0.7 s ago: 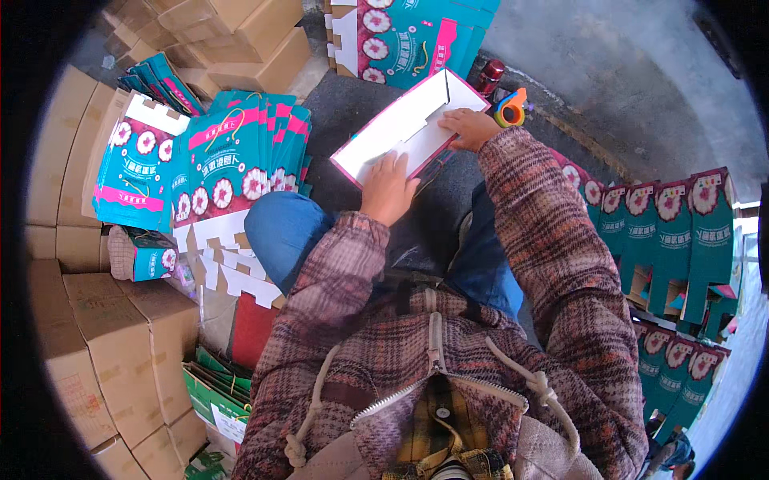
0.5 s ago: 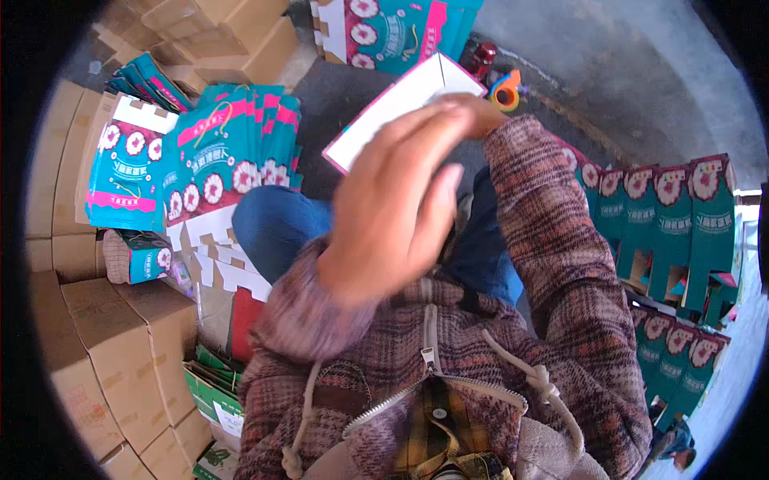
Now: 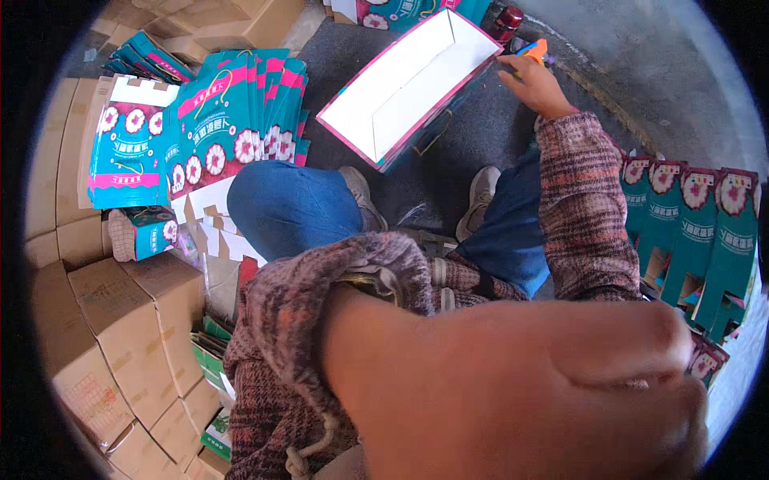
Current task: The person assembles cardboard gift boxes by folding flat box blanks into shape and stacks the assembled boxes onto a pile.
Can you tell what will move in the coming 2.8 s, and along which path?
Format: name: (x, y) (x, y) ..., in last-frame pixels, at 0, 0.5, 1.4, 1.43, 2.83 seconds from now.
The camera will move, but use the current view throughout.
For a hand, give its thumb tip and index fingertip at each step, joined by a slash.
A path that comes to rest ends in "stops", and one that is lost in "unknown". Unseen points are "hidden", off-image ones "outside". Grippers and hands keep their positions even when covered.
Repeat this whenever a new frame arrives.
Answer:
teal and pink cardboard gift box: (411, 94) (415, 87) (427, 68) (426, 69) (446, 137)
left hand: (603, 435)/(621, 425) (309, 101)/(325, 113) (303, 104)/(329, 104) (308, 105)/(333, 106) (381, 129)/(374, 129)
right hand: (501, 70)/(501, 54) (491, 31)/(496, 28) (543, 45)/(526, 50) (539, 48)/(524, 50) (499, 66)/(506, 82)

